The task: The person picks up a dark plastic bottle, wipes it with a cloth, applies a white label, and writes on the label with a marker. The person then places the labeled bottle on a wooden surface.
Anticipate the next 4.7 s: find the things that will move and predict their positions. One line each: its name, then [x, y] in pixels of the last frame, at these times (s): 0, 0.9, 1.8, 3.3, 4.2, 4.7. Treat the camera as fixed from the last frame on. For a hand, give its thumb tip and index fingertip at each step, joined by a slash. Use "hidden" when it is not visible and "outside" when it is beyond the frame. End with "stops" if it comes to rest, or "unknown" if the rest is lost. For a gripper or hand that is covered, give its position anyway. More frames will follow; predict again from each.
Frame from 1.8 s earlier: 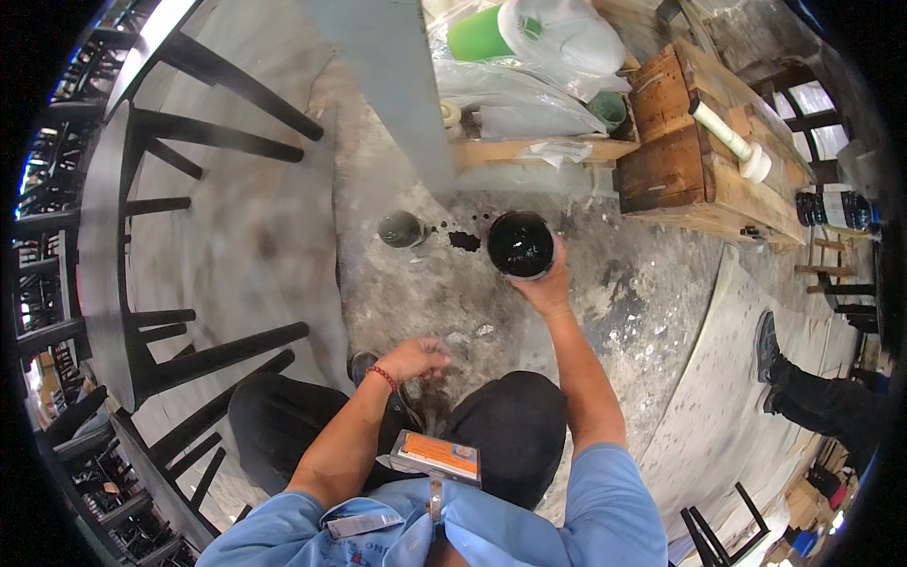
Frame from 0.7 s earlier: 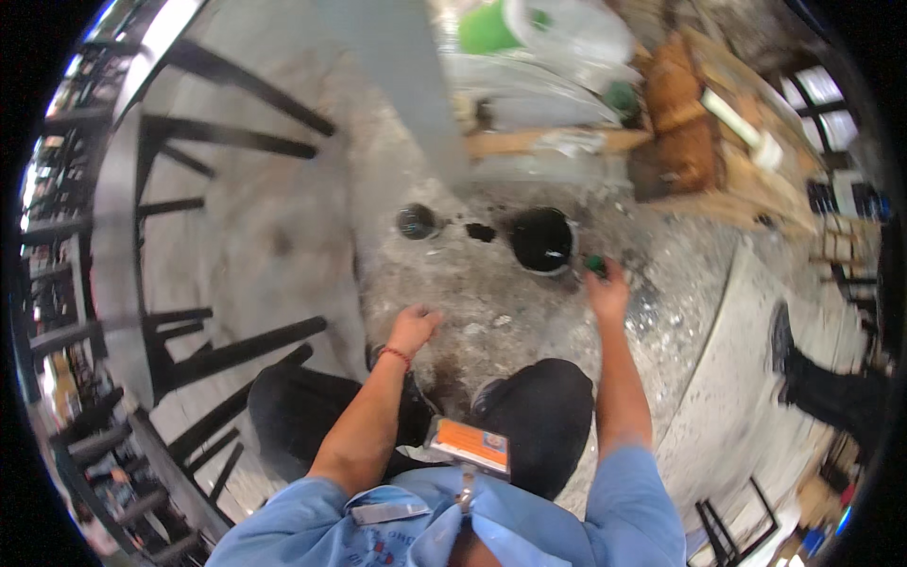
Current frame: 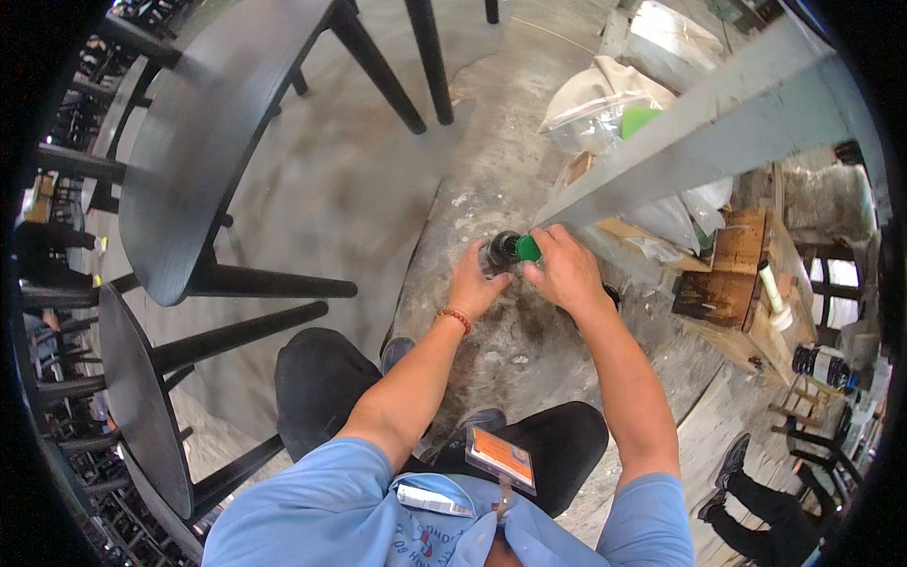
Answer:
dark plastic bottle: [499, 254] [507, 254] [500, 254] outside outside hidden
green bottle cap: [527, 248] [516, 248] [507, 247] hidden hidden hidden
left hand: [509, 275]/[482, 238] [517, 271]/[507, 230] [515, 268]/[512, 235] unknown

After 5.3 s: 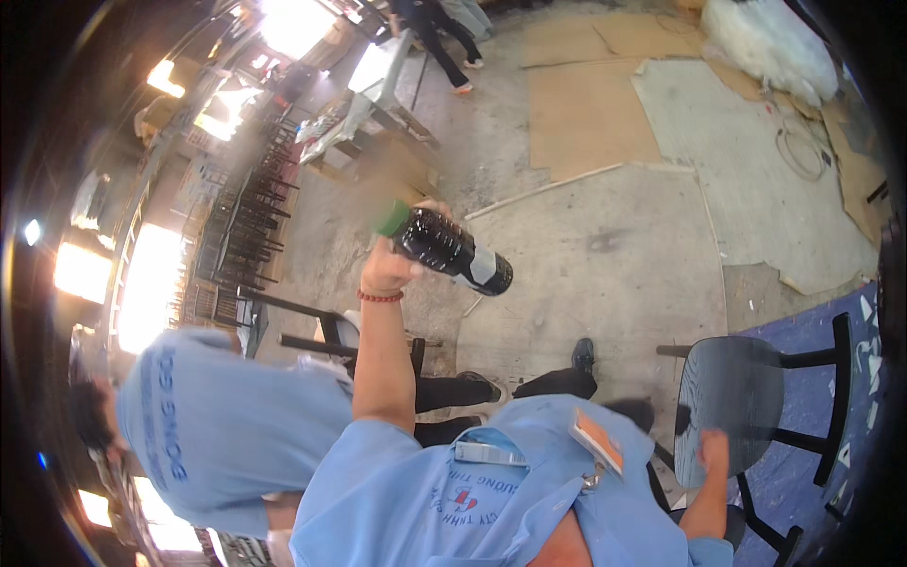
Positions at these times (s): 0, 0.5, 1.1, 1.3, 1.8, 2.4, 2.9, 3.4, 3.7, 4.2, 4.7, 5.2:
dark plastic bottle: [449, 251] [593, 78] [751, 74] [797, 76] hidden hidden hidden hidden hidden hidden hidden hidden
green bottle cap: [391, 218] [569, 52] [743, 57] [793, 65] hidden hidden hidden hidden hidden hidden hidden hidden
left hand: [420, 274]/[439, 207] [588, 80]/[582, 66] [758, 76]/[745, 64] [802, 78]/[791, 68] unknown
right hand: [705, 432]/[700, 436] [697, 394]/[694, 400] [856, 226]/[856, 237] [854, 287]/[847, 297] unknown

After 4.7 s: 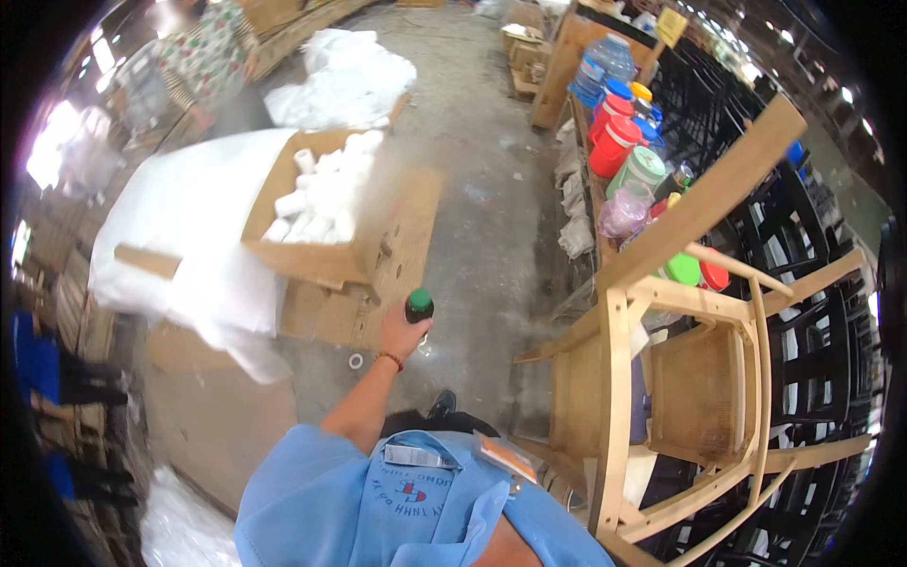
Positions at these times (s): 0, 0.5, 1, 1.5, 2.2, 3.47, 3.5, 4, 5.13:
dark plastic bottle: [418, 309] [462, 147] [488, 89] [519, 96] [536, 119] [533, 112] [533, 112] [532, 115] [541, 115]
green bottle cap: [421, 299] [464, 141] [489, 87] [516, 93] [542, 119] [538, 111] [538, 112] [539, 109] [546, 113]
light grey cloth: hidden hidden hidden [560, 163] [542, 135] [538, 110] stops
left hand: [430, 321]/[412, 296] [471, 154]/[461, 139] [491, 94]/[489, 83] [515, 98]/[520, 93] [531, 117]/[541, 122] stops
right hand: [559, 469]/[555, 468] [548, 302]/[543, 304] [537, 191]/[532, 194] [562, 159]/[563, 168] [539, 127]/[547, 136] [542, 110]/[545, 113] [543, 112]/[545, 115] stops

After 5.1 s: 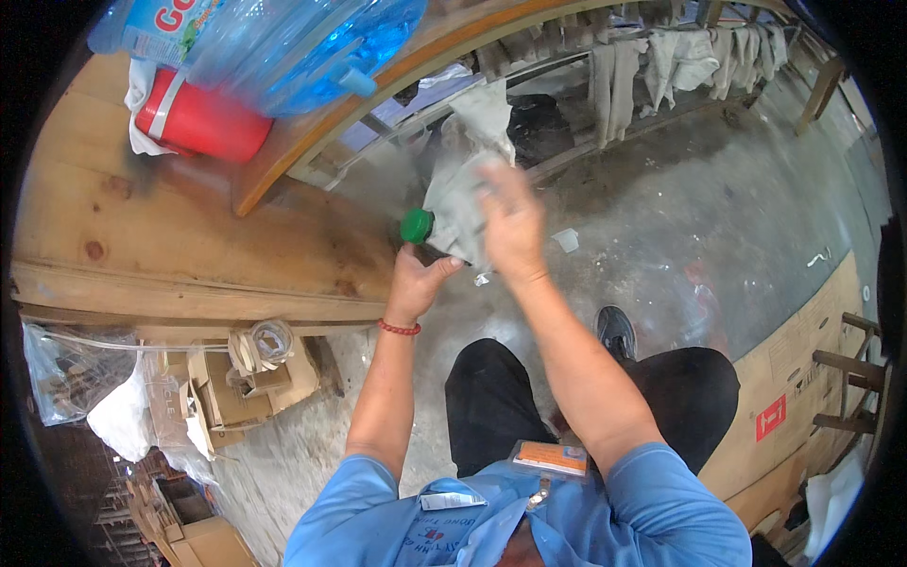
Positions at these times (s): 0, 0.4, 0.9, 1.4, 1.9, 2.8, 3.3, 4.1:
dark plastic bottle: [437, 238] [461, 256] [449, 238] [448, 240] [464, 258] [479, 269] [476, 289] [479, 272]
green bottle cap: [417, 227] [406, 235] [403, 226] [391, 223] [395, 233] [412, 255] [445, 350] [443, 278]
light grey cloth: [462, 207] [480, 198] [486, 229] [506, 233] [537, 226] [533, 246] [559, 235] [524, 260]
left hand: [449, 266]/[432, 231] [450, 268]/[438, 236] [449, 250]/[441, 226] [436, 246]/[430, 222] [435, 261]/[433, 231] [462, 305]/[456, 232] [465, 345]/[468, 284] [486, 304]/[466, 249]
right hand: [471, 198]/[473, 170] [496, 175]/[497, 174] [479, 226]/[481, 205] [521, 222]/[524, 206] [564, 194]/[539, 202] [528, 222]/[520, 224] [570, 202]/[554, 191] [515, 235]/[512, 219]

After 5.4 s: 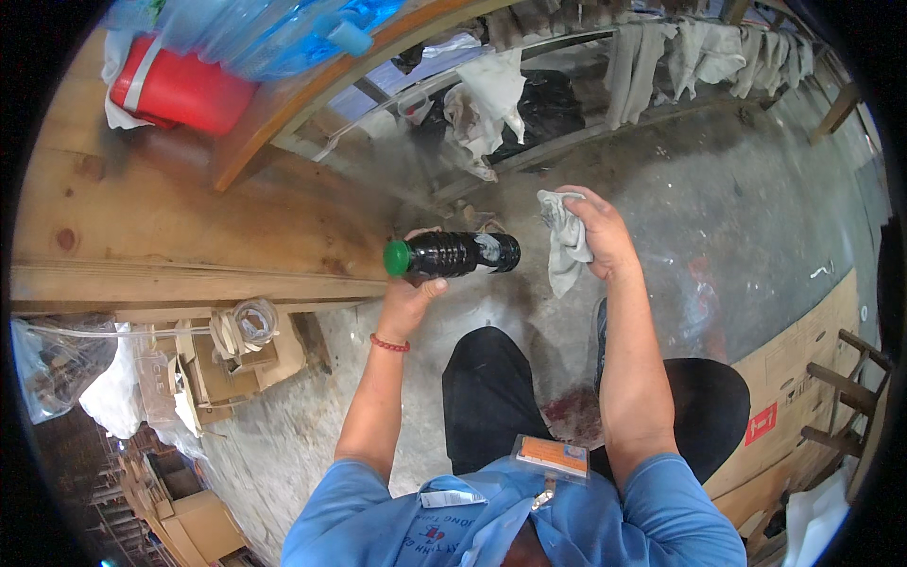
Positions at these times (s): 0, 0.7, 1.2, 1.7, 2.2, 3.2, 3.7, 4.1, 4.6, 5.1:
dark plastic bottle: [458, 254] [453, 245] [448, 230] [475, 249] [475, 239] [449, 223] [447, 234] [417, 239] [392, 283] [372, 271]
green bottle cap: [397, 258] [393, 235] [420, 222] [437, 227] [440, 210] [412, 211] [382, 216] [369, 220] [342, 277] [325, 273]
light grey cloth: [564, 238] [516, 231] [479, 246] [468, 214] [487, 196] [485, 217] [538, 203] [533, 232] [445, 125] [447, 131]
left hand: [452, 280]/[435, 235] [441, 247]/[433, 228] [468, 244]/[445, 217] [474, 261]/[456, 223] [481, 241]/[459, 215] [460, 234]/[453, 215] [423, 220]/[423, 214] [414, 226]/[397, 224] [383, 269]/[366, 271] [362, 258]/[346, 267]
right hand: [565, 199]/[554, 191] [513, 244]/[506, 224] [490, 228]/[481, 211] [472, 201]/[459, 189] [494, 163]/[497, 150] [491, 209]/[490, 188] [548, 183]/[553, 172] [537, 216]/[528, 214] [433, 129]/[461, 90] [421, 284]/[418, 270]

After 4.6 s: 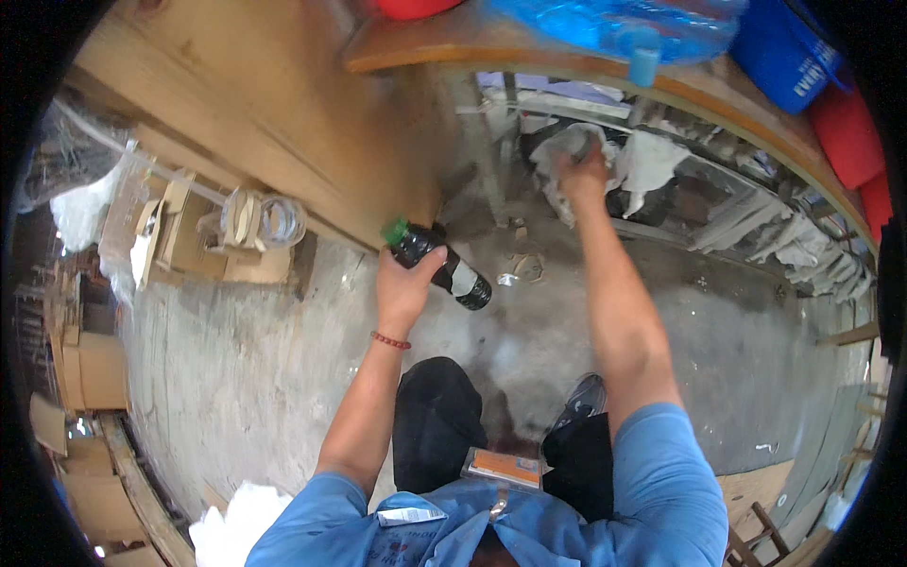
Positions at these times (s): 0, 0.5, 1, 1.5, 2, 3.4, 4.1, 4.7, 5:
dark plastic bottle: [441, 265] [429, 243] [432, 236] [426, 242] [432, 250] [431, 250] [435, 251] [435, 257] [444, 255]
green bottle cap: [395, 231] [382, 217] [380, 213] [377, 220] [385, 246] [374, 242] [378, 244] [376, 250] [387, 248]
left hand: [443, 248]/[418, 238] [429, 226]/[404, 224] [435, 215]/[400, 222] [435, 229]/[390, 219] [445, 253]/[402, 234] [433, 250]/[406, 234] [437, 255]/[415, 238] [432, 252]/[418, 241] [442, 255]/[427, 244]
right hand: [553, 150]/[594, 133] [465, 281]/[468, 267] [459, 276]/[462, 270] [456, 270]/[444, 274] [456, 270]/[451, 273] stops

